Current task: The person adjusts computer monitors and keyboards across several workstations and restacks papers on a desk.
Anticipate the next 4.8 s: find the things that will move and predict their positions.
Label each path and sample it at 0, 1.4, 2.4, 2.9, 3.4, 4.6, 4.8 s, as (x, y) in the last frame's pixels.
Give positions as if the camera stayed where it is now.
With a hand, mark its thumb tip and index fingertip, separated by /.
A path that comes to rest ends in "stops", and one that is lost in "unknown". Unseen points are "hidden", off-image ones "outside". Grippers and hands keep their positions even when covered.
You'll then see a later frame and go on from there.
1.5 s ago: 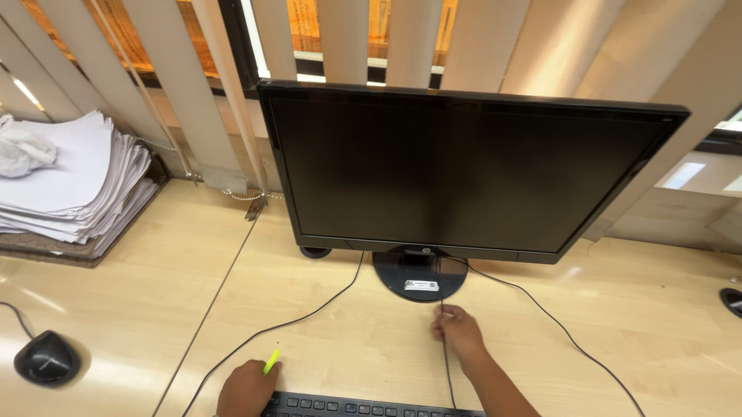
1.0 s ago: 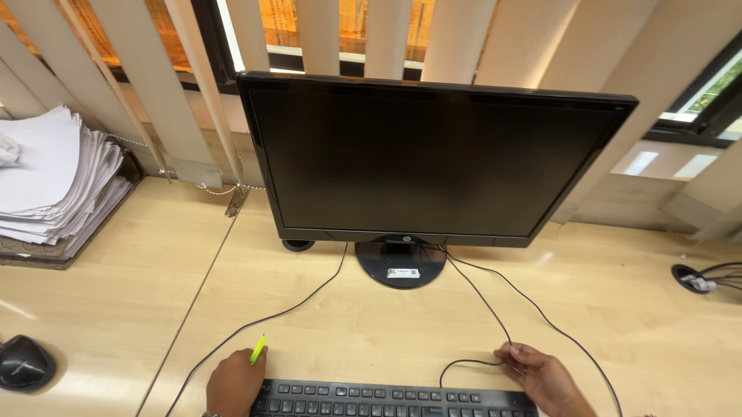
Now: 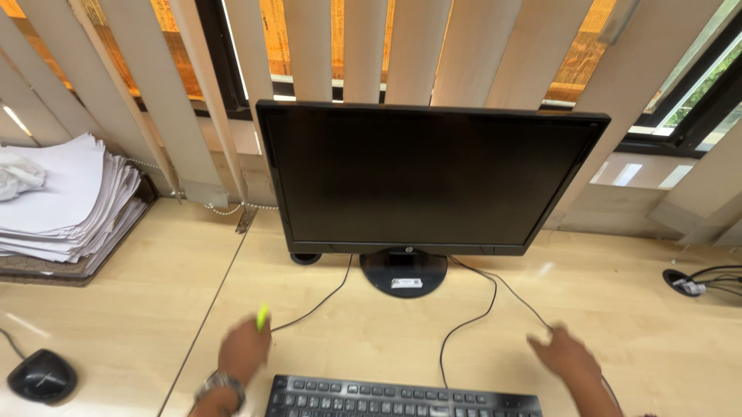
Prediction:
yellow-green highlighter pen: (262, 317) (291, 283) (263, 385) outside outside outside outside
dark grey slim keyboard: (403, 401) (403, 401) outside outside outside stops
purple striped folded cloth: hidden hidden outside outside outside (344, 406) outside
left hand: (270, 317)/(263, 335) (288, 289)/(287, 286) (259, 398)/(269, 379) outside/(261, 405) outside outside outside
right hand: (528, 340)/(555, 332) (554, 299)/(544, 296) (519, 412)/(545, 410) outside outside outside/(362, 406) outside

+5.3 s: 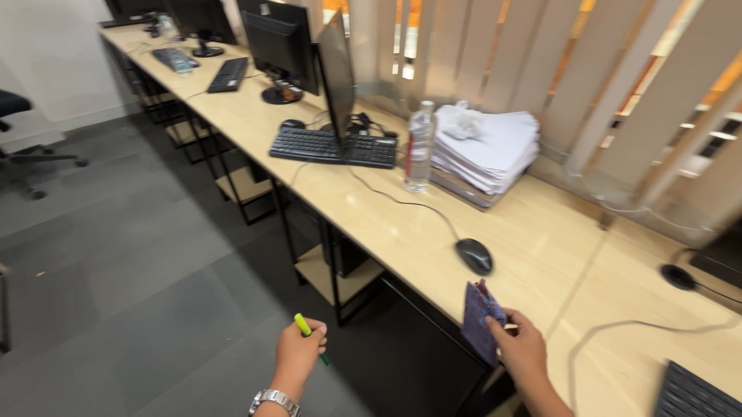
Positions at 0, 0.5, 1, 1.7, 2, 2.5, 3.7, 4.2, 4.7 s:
yellow-green highlighter pen: (305, 329) (268, 280) (293, 215) (334, 176) (381, 153) (409, 146) (514, 229) (418, 159) (364, 148)
purple striped folded cloth: (482, 321) (434, 255) (395, 245) (390, 254) stops
clear bottle with red label: (420, 147) (420, 147) (420, 147) (420, 147) (420, 147) (415, 153) (532, 248) (529, 253) (529, 253)
left hand: (321, 328)/(323, 329) (281, 277)/(281, 287) (304, 212)/(303, 228) (340, 174)/(341, 185) (381, 155)/(386, 154) (410, 148)/(419, 149) (506, 228)/(516, 229) (419, 160)/(415, 169) (368, 148)/(368, 161)
right hand: (488, 319)/(493, 314) (435, 256)/(438, 247) (375, 264)/(385, 247) (385, 234)/(388, 243) (406, 171)/(450, 160) (408, 163)/(443, 160) (523, 259)/(576, 276) (482, 252)/(535, 281) (429, 210)/(472, 221)

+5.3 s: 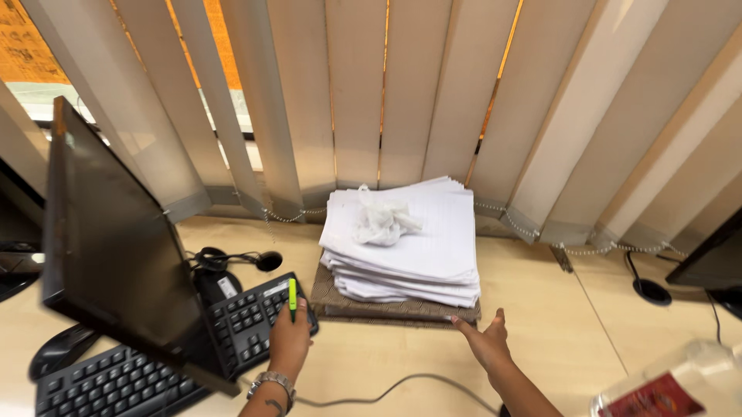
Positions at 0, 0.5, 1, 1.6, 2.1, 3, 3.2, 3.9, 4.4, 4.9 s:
yellow-green highlighter pen: (292, 299) (306, 254) (319, 262) (327, 257) (371, 267) (438, 273) (446, 277) (460, 324) (428, 350) (403, 398)
paper stack with brown folder and crumpled bag: (401, 246) (401, 246) (401, 246) (421, 241) (461, 255) (514, 269) (518, 273) (539, 251) stops
black wired mouse: hidden hidden hidden hidden hidden hidden hidden (487, 380) outside outside
left hand: (304, 300)/(303, 306) (315, 260)/(310, 260) (329, 272)/(332, 278) (334, 270)/(335, 271) (381, 278)/(382, 276) (438, 284)/(434, 273) (440, 289)/(438, 284) (451, 331)/(448, 335) (422, 359)/(417, 361) (389, 416)/(388, 408)
right hand: (453, 319)/(503, 311) (484, 274)/(489, 293) (473, 267)/(488, 281) (478, 270)/(483, 278) (525, 283)/(523, 294) (577, 277)/(611, 283) (577, 272)/(618, 276) (498, 386)/(516, 366) outside outside

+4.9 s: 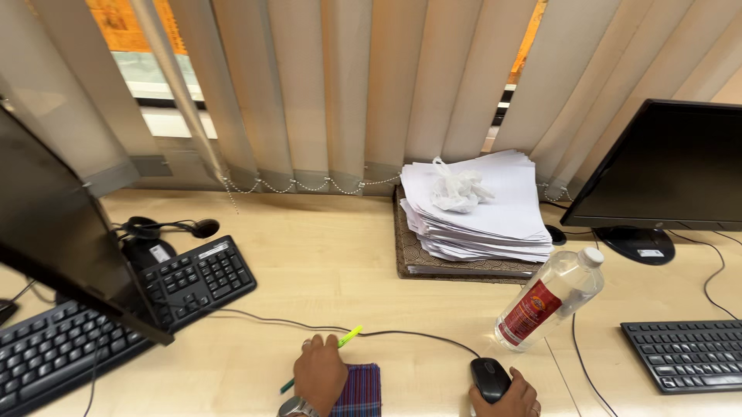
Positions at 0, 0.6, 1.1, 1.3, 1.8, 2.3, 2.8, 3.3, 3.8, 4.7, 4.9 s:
yellow-green highlighter pen: (345, 339) (358, 352) (356, 327) (364, 326) (224, 348) (37, 370) (45, 384) (47, 384) (88, 386) (156, 370) (138, 360)
purple striped folded cloth: (358, 389) (379, 394) (530, 352) (540, 384) (536, 362) hidden hidden hidden hidden hidden hidden
black wired mouse: (490, 379) (491, 399) (491, 399) (491, 399) (491, 399) hidden hidden hidden hidden hidden hidden
black keyboard with white label: (116, 324) (116, 324) (116, 324) (116, 324) (116, 324) (116, 324) (139, 315) (130, 317) (177, 333) (218, 351) (151, 351)
left hand: (332, 355)/(332, 349) (355, 367)/(351, 369) (361, 334)/(359, 342) (368, 334)/(364, 341) (236, 338)/(254, 349) (56, 369)/(71, 380) (36, 399)/(23, 397) (39, 392)/(30, 391) (76, 400)/(72, 395) (147, 380)/(147, 380) (133, 368)/(134, 370)
right hand: (475, 388)/(517, 369) (385, 414)/(381, 395) (542, 386)/(543, 361) (532, 400)/(532, 380) (435, 322)/(434, 307) (271, 301)/(285, 280) (274, 280)/(307, 263) (300, 277)/(308, 278) (344, 299)/(355, 313) (426, 280)/(435, 289) (394, 272)/(404, 272)

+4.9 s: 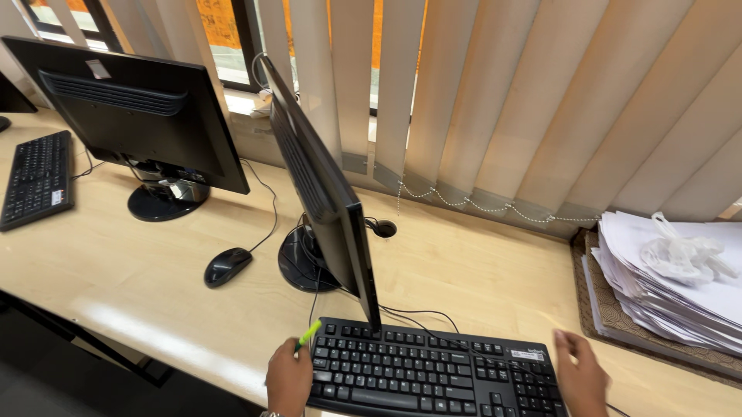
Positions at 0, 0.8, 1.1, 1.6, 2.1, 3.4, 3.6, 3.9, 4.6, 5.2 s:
yellow-green highlighter pen: (307, 336) (274, 189) (242, 179) (297, 119) (263, 108) (355, 179) (359, 175) (329, 172) (232, 244) (244, 263)
black keyboard with white label: (435, 373) (435, 373) (435, 373) (435, 373) (435, 373) (435, 373) (435, 373) (435, 373) (448, 390) (454, 394)
black flat-screen monitor: (322, 195) (324, 193) (348, 190) (349, 188) (346, 184) (376, 209) (369, 221) (360, 232) (332, 235) (341, 232)
left hand: (304, 343)/(302, 343) (283, 195)/(286, 225) (256, 180)/(268, 204) (284, 128)/(287, 97) (252, 118)/(259, 105) (324, 189)/(323, 191) (334, 191)/(329, 192) (326, 183)/(317, 192) (243, 235)/(229, 201) (248, 256)/(227, 217)
right hand: (559, 335)/(565, 337) (342, 217)/(360, 174) (413, 210)/(424, 173) (457, 196)/(452, 164) (476, 173)/(475, 140) (439, 149)/(459, 95) (408, 165)/(425, 120) (366, 210)/(396, 165) outside/(350, 363) outside/(329, 406)

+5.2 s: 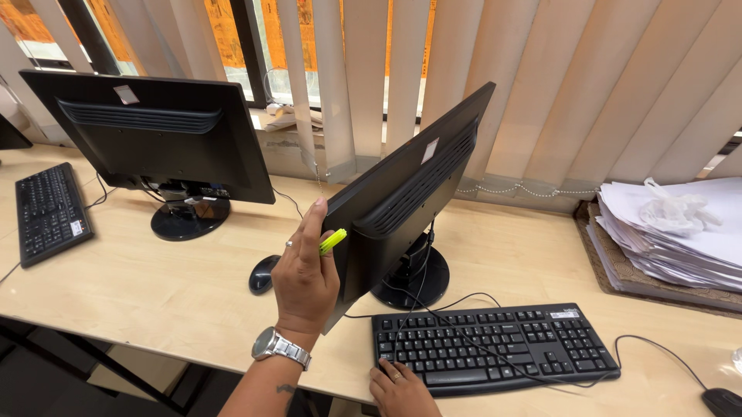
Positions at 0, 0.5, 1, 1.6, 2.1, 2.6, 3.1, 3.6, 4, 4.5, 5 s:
yellow-green highlighter pen: (330, 242) (328, 244) (334, 246) (332, 213) (385, 225) (447, 244) (439, 276) (516, 296) (517, 297) (435, 286) (308, 254)
black keyboard with white label: (494, 347) (513, 352) (487, 376) stops
black flat-screen monitor: (403, 208) (402, 205) (408, 200) (396, 205) (406, 216) (434, 196) (431, 201) (468, 212) (466, 211) (435, 198) (398, 206)
left hand: (327, 239)/(317, 203) (327, 243)/(315, 205) (332, 247)/(321, 209) (340, 222)/(321, 199) (383, 234)/(366, 208) (449, 253)/(425, 215) (443, 289)/(421, 246) (487, 313)/(491, 260) (502, 318)/(490, 264) (428, 303)/(415, 256) (327, 263)/(301, 243)
right hand: (377, 397)/(377, 383) (402, 402)/(401, 387) (354, 179)/(412, 164) (356, 167)/(423, 145) (386, 186)/(437, 151) (426, 197)/(456, 150) (436, 190)/(447, 138) (501, 190)/(491, 143) (506, 196)/(492, 146) (437, 189)/(437, 135) (398, 172)/(398, 136)

